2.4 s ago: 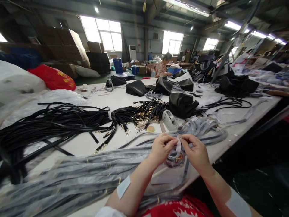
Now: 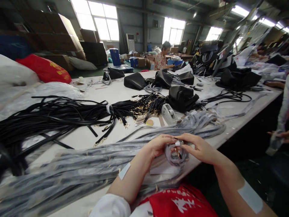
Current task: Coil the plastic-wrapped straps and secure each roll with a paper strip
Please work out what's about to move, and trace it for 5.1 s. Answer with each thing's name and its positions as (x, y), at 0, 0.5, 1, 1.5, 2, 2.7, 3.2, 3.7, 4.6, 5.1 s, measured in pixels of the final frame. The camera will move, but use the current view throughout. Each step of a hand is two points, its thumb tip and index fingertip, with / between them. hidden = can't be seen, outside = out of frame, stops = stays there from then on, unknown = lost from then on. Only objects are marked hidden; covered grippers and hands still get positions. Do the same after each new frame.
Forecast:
coiled plastic-wrapped strap: (176, 153) (174, 150) (174, 146) (174, 147) (175, 149) (172, 143) (172, 143) (172, 140) (171, 139) (168, 135)
white paper strip: (178, 143) (176, 140) (173, 137) (173, 137) (175, 140) (173, 136) (172, 136) (174, 136) (172, 134) (169, 133)
left hand: (177, 143)/(178, 143) (175, 138)/(178, 137) (175, 137)/(175, 134) (175, 136)/(175, 135) (177, 138)/(178, 137) (175, 134)/(173, 133) (175, 134)/(173, 133) (176, 135)/(174, 132) (174, 135)/(172, 130) (169, 129)/(169, 130)
right hand: (181, 146)/(174, 142) (181, 145)/(172, 135) (186, 126)/(184, 123) (176, 115)/(176, 114) (182, 124)/(182, 126) (181, 126)/(180, 127) (180, 126)/(180, 127) (188, 129)/(185, 129) (177, 136)/(178, 142) (174, 140)/(172, 142)

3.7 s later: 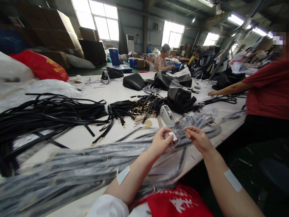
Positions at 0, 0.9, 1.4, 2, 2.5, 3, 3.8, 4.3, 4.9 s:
coiled plastic-wrapped strap: (171, 140) (169, 139) (166, 136) (170, 139) (167, 139) (197, 115) (201, 86) stops
plastic-wrapped strap with gold clasps: hidden hidden hidden hidden hidden hidden (174, 146) (174, 145) (178, 152)
left hand: (175, 136)/(173, 133) (173, 135)/(171, 130) (168, 130)/(168, 131) (180, 147)/(186, 143) (168, 131)/(170, 132) (166, 127)/(168, 131) (157, 151)/(158, 149) (167, 152)/(166, 156) (162, 124)/(167, 129)
right hand: (187, 131)/(184, 130) (176, 137)/(177, 143) (173, 140)/(170, 142) (174, 139)/(175, 146) (175, 143)/(178, 147) (204, 114)/(203, 118) (190, 139)/(190, 141) (181, 139)/(177, 143) (208, 194)/(192, 193)

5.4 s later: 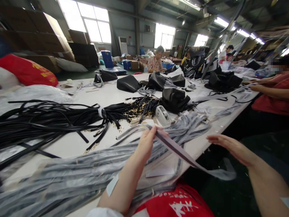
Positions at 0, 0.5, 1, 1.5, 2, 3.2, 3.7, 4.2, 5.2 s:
plastic-wrapped strap with gold clasps: (176, 149) (184, 147) (181, 148) (188, 161) (165, 149) (163, 149) (177, 148) (163, 147) (171, 144)
right hand: (217, 141)/(209, 140) (190, 152)/(182, 154) (197, 158)/(191, 161) (202, 163)/(197, 160) (168, 170)/(163, 172) unknown

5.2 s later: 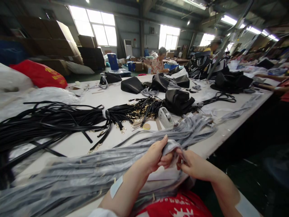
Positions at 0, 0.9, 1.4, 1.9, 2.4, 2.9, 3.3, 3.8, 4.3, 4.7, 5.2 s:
plastic-wrapped strap with gold clasps: (173, 148) (170, 143) (164, 145) (172, 151) (166, 144) (168, 148) (170, 155) (169, 148) (173, 153) (174, 154) (178, 150)
left hand: (168, 135)/(181, 155) (181, 162)/(174, 150) (180, 160)/(165, 151) (181, 160)/(169, 160) (174, 158)/(165, 149) (175, 156)/(165, 153) (173, 174)/(163, 162) (173, 164)/(168, 150) (178, 171)/(173, 163) (181, 171)/(175, 164) (168, 147)/(176, 153)
right hand: (181, 164)/(176, 164) (183, 189)/(170, 190) (178, 157)/(175, 157) (183, 154)/(180, 156) (184, 154)/(190, 163) (188, 162)/(187, 165) (183, 161)/(180, 162) (190, 161)/(190, 161) (192, 153)/(188, 152) (191, 155)/(185, 152) (175, 169)/(168, 165)

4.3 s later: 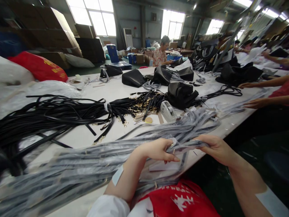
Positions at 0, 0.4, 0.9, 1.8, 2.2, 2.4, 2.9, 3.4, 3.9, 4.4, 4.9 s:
plastic-wrapped strap with gold clasps: (175, 145) (177, 146) (181, 143) (174, 144) (185, 148) (188, 153) (189, 190) (183, 188) (184, 194) (177, 185) (179, 188)
left hand: (181, 163)/(176, 155) (184, 163)/(178, 156) (171, 140)/(179, 146) (176, 134)/(176, 129) (187, 142)/(183, 131) (187, 144)/(184, 141) (191, 183)/(183, 178) (194, 182)/(187, 175) (190, 192)/(186, 174) (182, 176)/(178, 169) (178, 168)/(180, 168)
right hand: (195, 146)/(191, 145) (193, 148)/(187, 145) (178, 161)/(171, 157) (174, 147)/(173, 147) (188, 147)/(188, 154) (192, 151)/(193, 159) (194, 193)/(186, 195) unknown

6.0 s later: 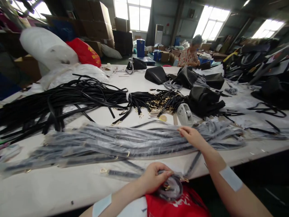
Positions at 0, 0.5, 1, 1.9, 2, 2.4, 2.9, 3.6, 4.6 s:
plastic-wrapped strap with gold clasps: (170, 187) (164, 180) (163, 179) (166, 180) (166, 180) (166, 179) (166, 179) (166, 179) (169, 183)
tan paper strip: hidden hidden (178, 110) (166, 147) (165, 147) (167, 145) (166, 145) stops
left hand: (174, 172)/(173, 176) (166, 164)/(168, 170) (166, 164)/(168, 170) (168, 167)/(170, 172) (168, 167)/(170, 172) (168, 166)/(170, 171) (168, 166)/(170, 171) (168, 166)/(170, 172) (171, 170)/(172, 173)
right hand: (179, 130)/(177, 133) (170, 121)/(173, 119) (179, 116)/(180, 116) (173, 154)/(171, 151) (173, 154)/(171, 151) (172, 153)/(171, 149) (172, 151)/(170, 150) stops

